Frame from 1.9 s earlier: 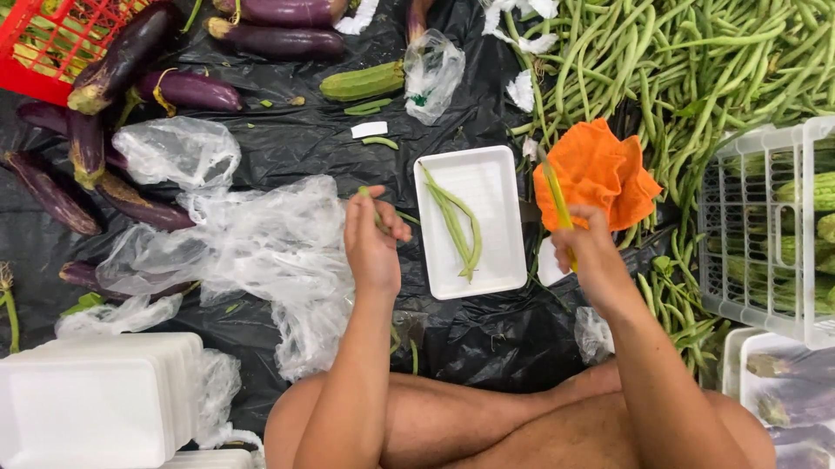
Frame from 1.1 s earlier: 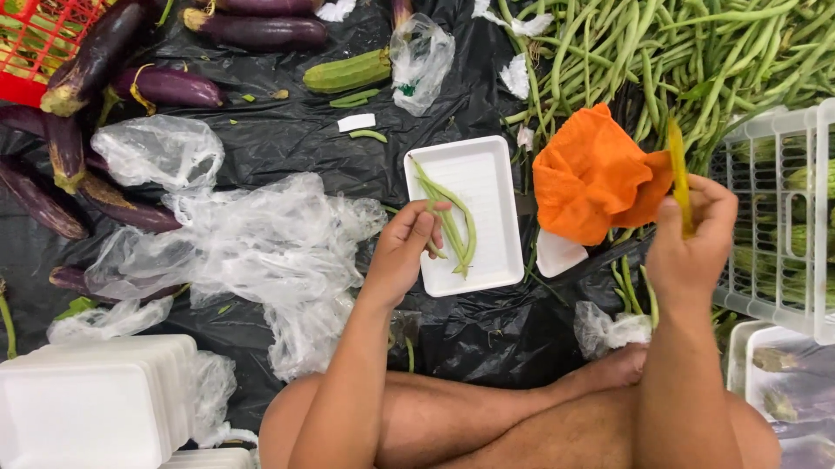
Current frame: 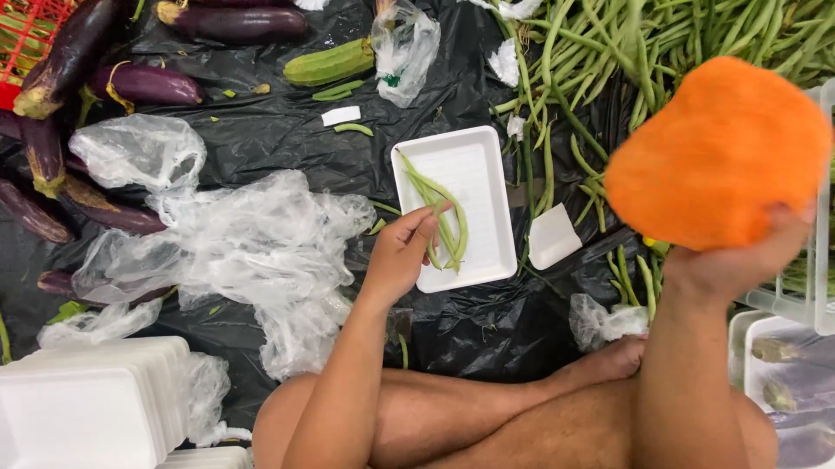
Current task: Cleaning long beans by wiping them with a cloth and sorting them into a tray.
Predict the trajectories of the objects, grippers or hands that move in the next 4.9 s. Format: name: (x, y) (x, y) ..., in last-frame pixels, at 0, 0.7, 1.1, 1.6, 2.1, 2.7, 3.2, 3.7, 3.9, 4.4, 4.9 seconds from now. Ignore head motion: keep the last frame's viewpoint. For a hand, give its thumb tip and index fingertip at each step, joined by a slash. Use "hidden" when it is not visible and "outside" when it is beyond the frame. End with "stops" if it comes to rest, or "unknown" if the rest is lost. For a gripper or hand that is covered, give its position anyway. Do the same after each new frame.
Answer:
yellow utility knife: (664, 180) (696, 190) stops
orange cloth: (720, 154) (490, 249) (552, 209) (583, 211) (577, 212) (512, 236) (539, 202) (471, 241) (469, 246) (474, 260) (522, 346)
short green bean: (433, 253) (452, 255) (465, 256) (458, 260) (455, 260) (468, 255) (453, 251) hidden hidden hidden (476, 378)
left hand: (432, 217)/(446, 208) (465, 255)/(484, 272) (465, 252)/(488, 253) (461, 250)/(482, 252) (462, 255)/(478, 253) (470, 253)/(486, 246) (455, 239)/(469, 234) (463, 249)/(468, 243) (456, 252)/(471, 247) (466, 265)/(473, 256) (481, 379)/(481, 357)
right hand: (775, 197)/(786, 168) (495, 282)/(527, 271) (595, 208)/(619, 212) (633, 222)/(640, 171) (614, 228)/(623, 178) (506, 261)/(521, 220) (567, 201)/(571, 196) (458, 271)/(463, 218) (460, 265)/(462, 238) (465, 265)/(488, 279) (511, 355)/(514, 329)

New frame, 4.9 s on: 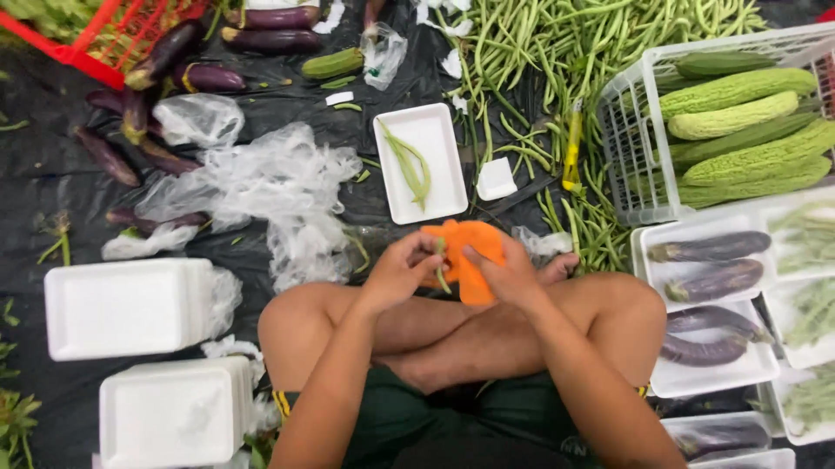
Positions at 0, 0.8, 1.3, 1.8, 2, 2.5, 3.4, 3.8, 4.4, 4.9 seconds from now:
orange cloth: (472, 255) (433, 288) (423, 282) (428, 299) (428, 299) (423, 283) (502, 410) (550, 295) (546, 281) (547, 276)
short green bean: (441, 266) hidden hidden (395, 276) (390, 275) (410, 275) (376, 277) (384, 242) (394, 198) (402, 167)
left hand: (443, 263)/(444, 252) (430, 284)/(431, 285) (422, 282)/(416, 279) (398, 276)/(398, 267) (375, 263)/(384, 253) (418, 280)/(414, 271) (366, 251)/(378, 258) (410, 212)/(413, 223) (391, 188)/(395, 198) (414, 165)/(399, 165)
right hand: (463, 250)/(467, 242) (439, 292)/(446, 299) (419, 306)/(420, 263) (416, 298)/(428, 301) (416, 298)/(435, 309) (416, 305)/(424, 269) (508, 439)/(520, 400) (556, 307)/(569, 312) (550, 289)/(557, 300) (549, 284)/(555, 298)

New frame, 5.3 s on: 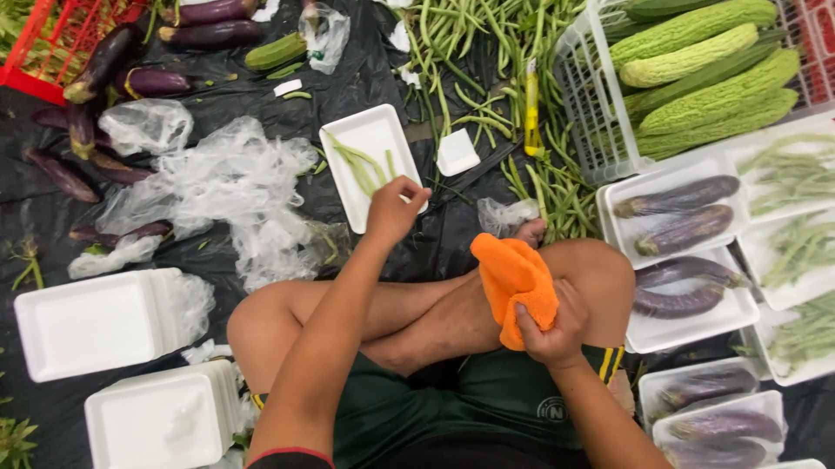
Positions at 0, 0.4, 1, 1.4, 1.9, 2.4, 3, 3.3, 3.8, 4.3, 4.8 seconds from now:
orange cloth: (515, 285) (511, 294) (372, 426) (364, 448) outside outside (378, 468) outside outside (402, 407) (504, 317)
left hand: (428, 194)/(419, 197) (460, 261)/(465, 256) (364, 424)/(371, 389) (350, 440)/(373, 401) (361, 464)/(385, 431) outside/(391, 441) (360, 463)/(371, 423) (372, 467)/(384, 426) outside/(421, 464) (373, 393)/(390, 361) (413, 270)/(410, 249)
right hand: (518, 295)/(530, 306) (514, 295)/(525, 309) (638, 369)/(641, 362) (632, 315)/(632, 299) (616, 281)/(614, 268) (602, 249)/(602, 242) (623, 303)/(619, 278) (620, 355)/(623, 342) (628, 350)/(633, 339) (553, 343)/(560, 326) (502, 323)/(506, 299)

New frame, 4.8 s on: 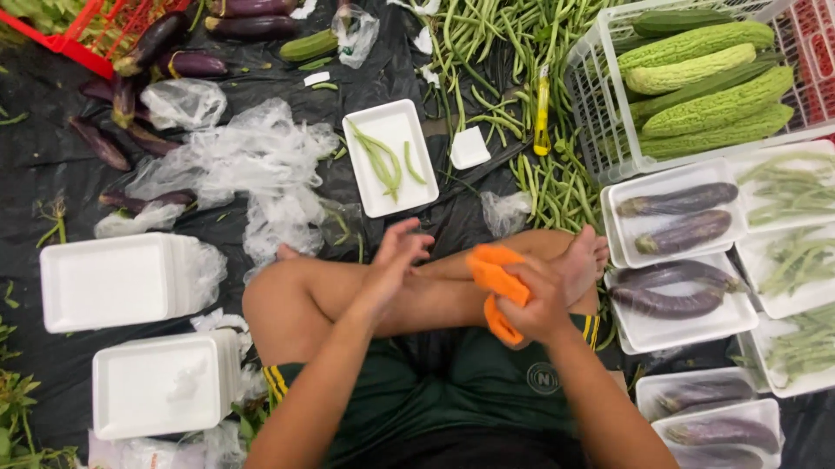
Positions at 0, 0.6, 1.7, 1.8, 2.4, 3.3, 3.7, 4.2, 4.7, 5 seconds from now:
orange cloth: (498, 287) (483, 263) (490, 273) (493, 276) (432, 299) (429, 88) (421, 122) (458, 88) (407, 146) (471, 93)
long green bean: hidden hidden (404, 237) (399, 280) (363, 294) (392, 46) (388, 78) (423, 116) (369, 131) (430, 133)
left hand: (416, 239)/(414, 223) (455, 120)/(446, 124) (404, 221)/(408, 233) (402, 261)/(408, 280) (411, 300)/(398, 306) (429, 60)/(403, 79) (379, 68)/(410, 80) (419, 100)/(435, 99) (358, 107)/(369, 105) (433, 119)/(436, 113)
right hand: (496, 293)/(501, 269) (475, 271)/(483, 254) (480, 271)/(494, 269) (484, 272)/(501, 272) (447, 301)/(455, 327) (437, 70)/(441, 86) (398, 126)/(411, 125) (448, 78)/(454, 87) (391, 161)/(390, 138) (466, 85)/(474, 80)

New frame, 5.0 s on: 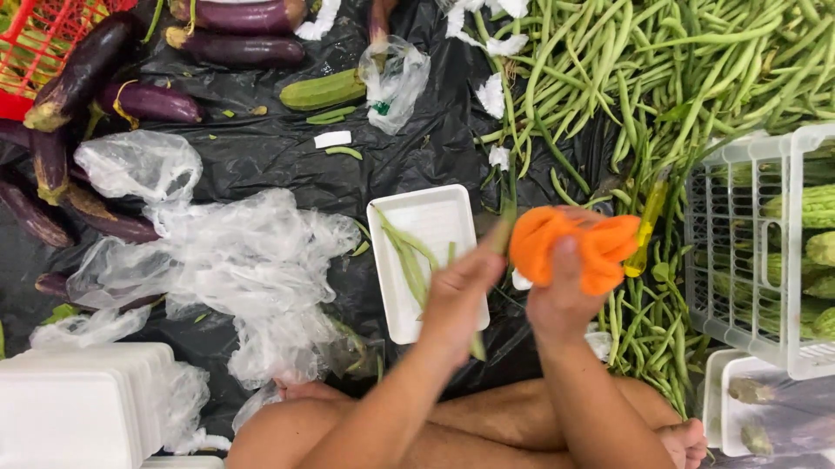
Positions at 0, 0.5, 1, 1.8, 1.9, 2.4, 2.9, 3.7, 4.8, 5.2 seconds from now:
orange cloth: (571, 248) (456, 312) (506, 266) (548, 243) (554, 239) (453, 300) (539, 243) (564, 233) (524, 276) (626, 240)
long green bean: (488, 274) (398, 244) (459, 229) (447, 266) (472, 276) (385, 236) (464, 250) (405, 247) (470, 252) (474, 251)
left hand: (497, 258)/(498, 231) (381, 215)/(410, 197) (446, 242)/(463, 212) (429, 227)/(452, 221) (469, 237)/(484, 238) (348, 214)/(377, 209) (447, 232)/(484, 250) (382, 217)/(410, 226) (477, 260)/(475, 241) (478, 262)/(481, 251)
right hand: (568, 239)/(578, 217) (424, 325)/(439, 309) (510, 262)/(513, 236) (553, 227)/(545, 236) (571, 223)/(556, 234) (432, 315)/(438, 301) (546, 234)/(545, 207) (550, 226)/(561, 214) (485, 279)/(511, 269) (605, 234)/(634, 211)

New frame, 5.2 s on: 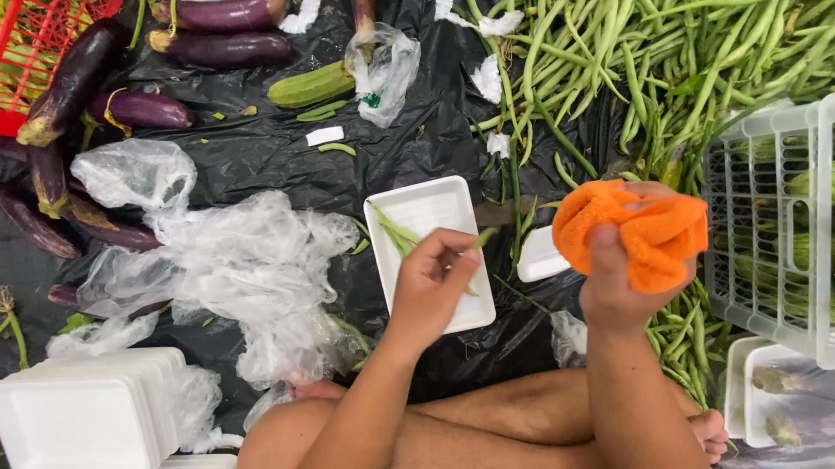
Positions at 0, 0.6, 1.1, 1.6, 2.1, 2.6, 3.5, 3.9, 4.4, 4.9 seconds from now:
orange cloth: (630, 233) (536, 276) (514, 281) (518, 276) (520, 293) (507, 276) (554, 248) (440, 313) (444, 304) (538, 249)
long green bean: (470, 248) (421, 269) (440, 285) (430, 290) (448, 296) (443, 279) (428, 279) (381, 257) (382, 232) (396, 217)
left hand: (474, 259)/(478, 247) (448, 247)/(460, 240) (468, 262)/(486, 263) (469, 271)/(479, 245) (489, 294)/(487, 287) (467, 268)/(472, 272) (416, 224)/(425, 238) (332, 232)/(345, 221) (359, 222)/(361, 194) (386, 220)/(409, 194)
right hand: (607, 228)/(640, 200) (502, 278)/(510, 270) (481, 273)/(493, 267) (485, 270)/(487, 261) (492, 286)/(493, 294) (479, 264)/(482, 271) (553, 237)/(548, 238) (419, 319)/(422, 292) (429, 301)/(431, 290) (534, 239)/(524, 220)

